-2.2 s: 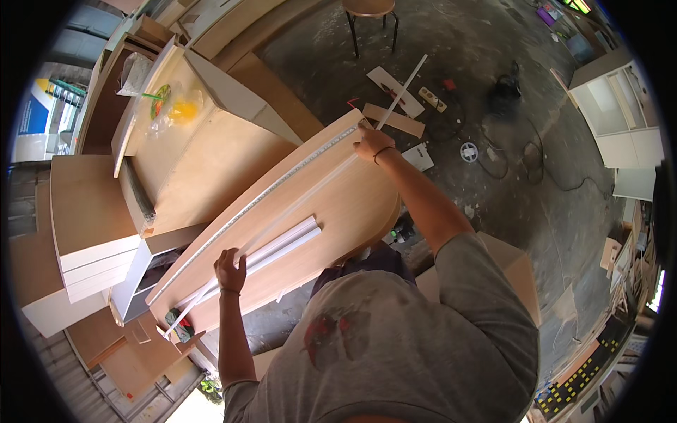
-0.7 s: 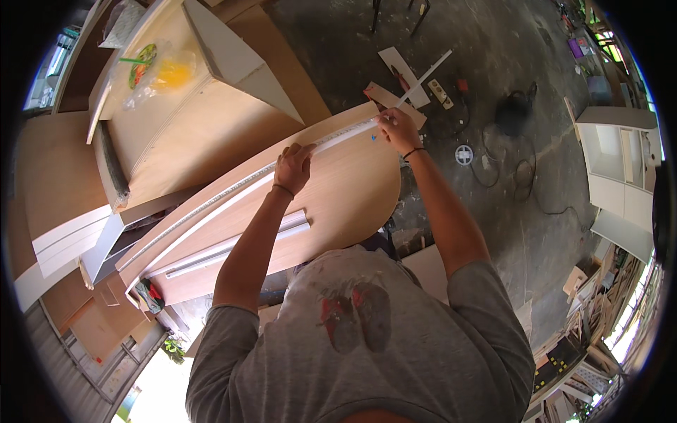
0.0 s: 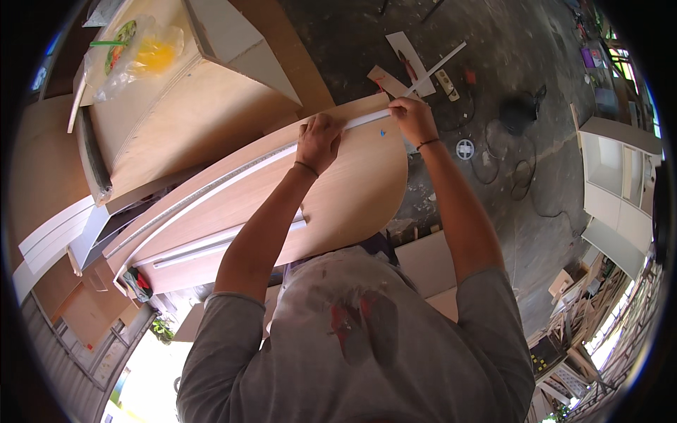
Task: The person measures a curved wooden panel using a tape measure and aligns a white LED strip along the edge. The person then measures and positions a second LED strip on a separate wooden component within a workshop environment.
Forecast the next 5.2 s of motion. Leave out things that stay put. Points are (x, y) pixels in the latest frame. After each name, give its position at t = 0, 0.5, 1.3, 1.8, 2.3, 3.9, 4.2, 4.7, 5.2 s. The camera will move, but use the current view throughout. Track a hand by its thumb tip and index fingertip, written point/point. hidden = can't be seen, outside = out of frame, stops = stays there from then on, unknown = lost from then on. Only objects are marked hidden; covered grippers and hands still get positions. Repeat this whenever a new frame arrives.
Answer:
left hand: (338, 134)/(344, 123) (334, 140)/(346, 124) (329, 139)/(346, 122) (341, 131)/(349, 122) (339, 132)/(351, 121) (345, 129)/(348, 121) (342, 144)/(344, 131) (331, 142)/(331, 132) (291, 162)/(288, 146)
right hand: (390, 108)/(390, 107) (392, 111)/(392, 110) (399, 107)/(395, 102) (392, 110)/(389, 106) (391, 105)/(390, 106) (391, 111)/(390, 112) (394, 121)/(389, 113) (394, 127)/(387, 113) (398, 126)/(396, 113)

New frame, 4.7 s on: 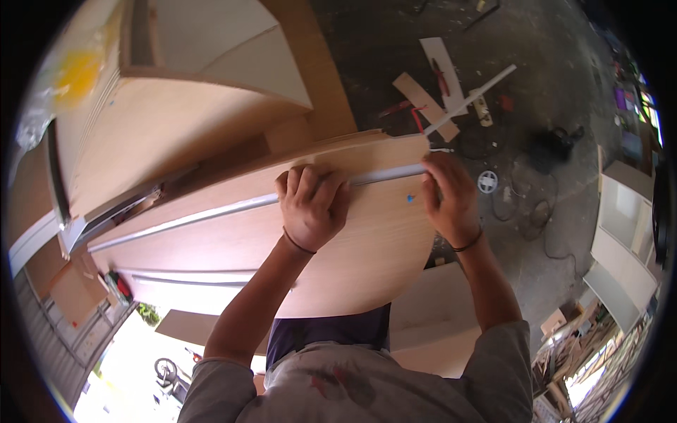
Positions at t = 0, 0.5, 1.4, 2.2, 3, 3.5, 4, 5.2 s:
long white LED diffuser strip: (259, 201) (255, 202) (201, 216) (250, 201) (259, 201) (287, 193) (297, 194) (305, 189)
left hand: (340, 188)/(342, 175) (284, 205)/(282, 185) (201, 222)/(196, 212) (203, 213)/(192, 211) (240, 206)/(237, 196) (279, 198)/(280, 193) (289, 203)/(290, 191) (285, 196)/(300, 186)
right hand: (428, 179)/(424, 161) (434, 180)/(436, 163) (451, 179)/(458, 160) (443, 183)/(449, 166) (440, 168)/(438, 166) (437, 169)/(435, 167) (439, 167)/(432, 163) (446, 165)/(441, 155)

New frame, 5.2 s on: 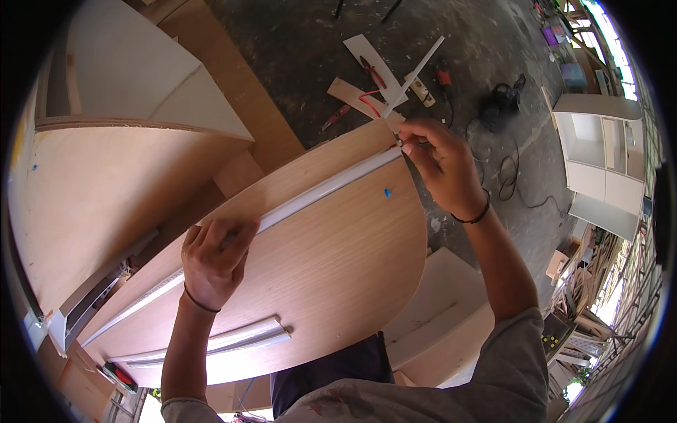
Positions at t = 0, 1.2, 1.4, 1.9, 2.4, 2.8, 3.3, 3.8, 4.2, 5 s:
long white LED diffuser strip: (262, 222) (257, 226) (261, 225) (261, 224) (267, 221) (268, 220) (257, 226) (257, 226) (256, 225) (243, 237)
left hand: (245, 238)/(257, 221) (237, 240)/(251, 221) (237, 240)/(256, 222) (237, 239)/(254, 222) (240, 239)/(260, 220) (240, 239)/(262, 217) (251, 235)/(274, 214) (260, 233)/(276, 211) (267, 229)/(278, 209) (276, 233)/(288, 211)
right hand: (408, 147)/(399, 138) (401, 149)/(394, 142) (403, 151)/(399, 149) (403, 150)/(398, 147) (402, 153)/(397, 150) (401, 151)/(395, 147) (404, 149)/(398, 148) (402, 151)/(398, 150) (396, 150)/(398, 147) (391, 152)/(406, 145)

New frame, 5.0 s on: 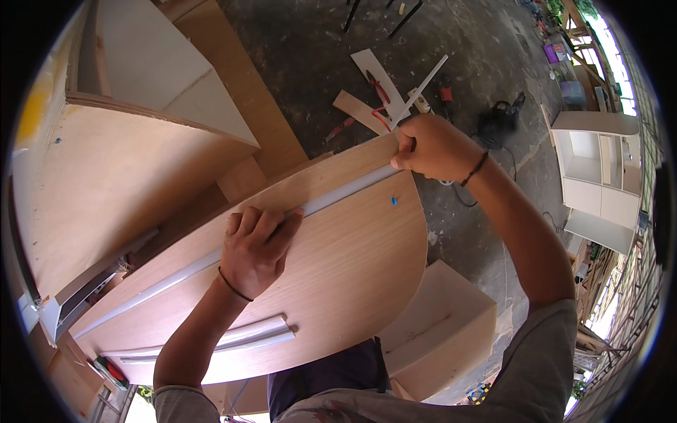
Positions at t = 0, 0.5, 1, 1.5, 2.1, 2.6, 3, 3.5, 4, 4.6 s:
long white LED diffuser strip: (254, 236) (223, 254) (223, 254) (222, 254) (244, 242) (206, 258) (183, 272) (155, 288) (175, 267) (233, 239)
left hand: (286, 234)/(299, 213) (287, 236)/(301, 212) (291, 237)/(305, 213) (289, 232)/(298, 212) (278, 234)/(278, 214) (199, 273)/(187, 256) (178, 286)/(166, 275) (134, 303)/(128, 287) (134, 290)/(133, 274) (137, 291)/(136, 286)
right hand: (396, 163)/(410, 157) (381, 179)/(377, 136) (384, 174)/(380, 128) (394, 169)/(385, 138) (404, 168)/(398, 151) (414, 174)/(411, 148) (417, 170)/(410, 145) (424, 168)/(418, 143) (424, 176)/(424, 151) (399, 182)/(401, 159)

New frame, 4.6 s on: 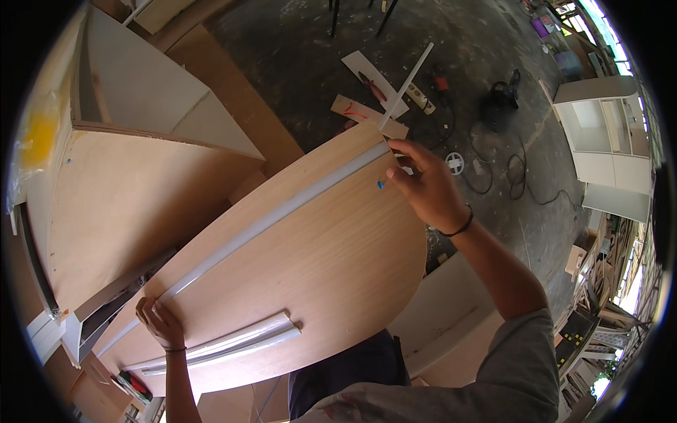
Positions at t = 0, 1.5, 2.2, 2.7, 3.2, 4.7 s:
long white LED diffuser strip: (238, 241) (219, 252) (227, 234) (236, 235) (231, 248) (238, 244)
left hand: (155, 301)/(153, 297) (326, 188)/(325, 159) (321, 189)/(327, 159) (318, 186)/(330, 164) (303, 197)/(305, 184) (309, 203)/(310, 191)
right hand: (391, 168)/(390, 145) (400, 147)/(395, 134) (392, 152)/(390, 139) (387, 150)/(380, 141) (394, 150)/(391, 143) (386, 153)/(389, 137)

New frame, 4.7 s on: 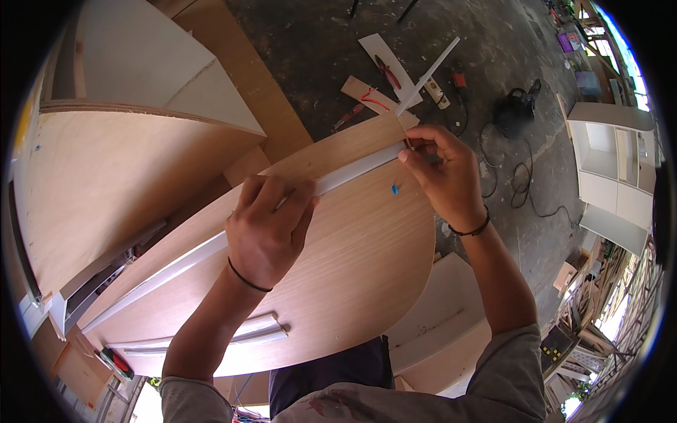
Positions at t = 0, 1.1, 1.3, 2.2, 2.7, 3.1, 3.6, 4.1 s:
left hand: (307, 200)/(310, 188) (310, 202)/(316, 195) (314, 200)/(316, 194) (315, 192)/(316, 191) (318, 191)/(318, 191) (318, 188)/(322, 188) stops
right hand: (401, 153)/(406, 135) (406, 152)/(406, 138) (406, 152)/(407, 142) (398, 148)/(398, 145) (388, 161)/(395, 145) (384, 161)/(393, 132) (371, 159)/(379, 126) (397, 139)/(398, 144)

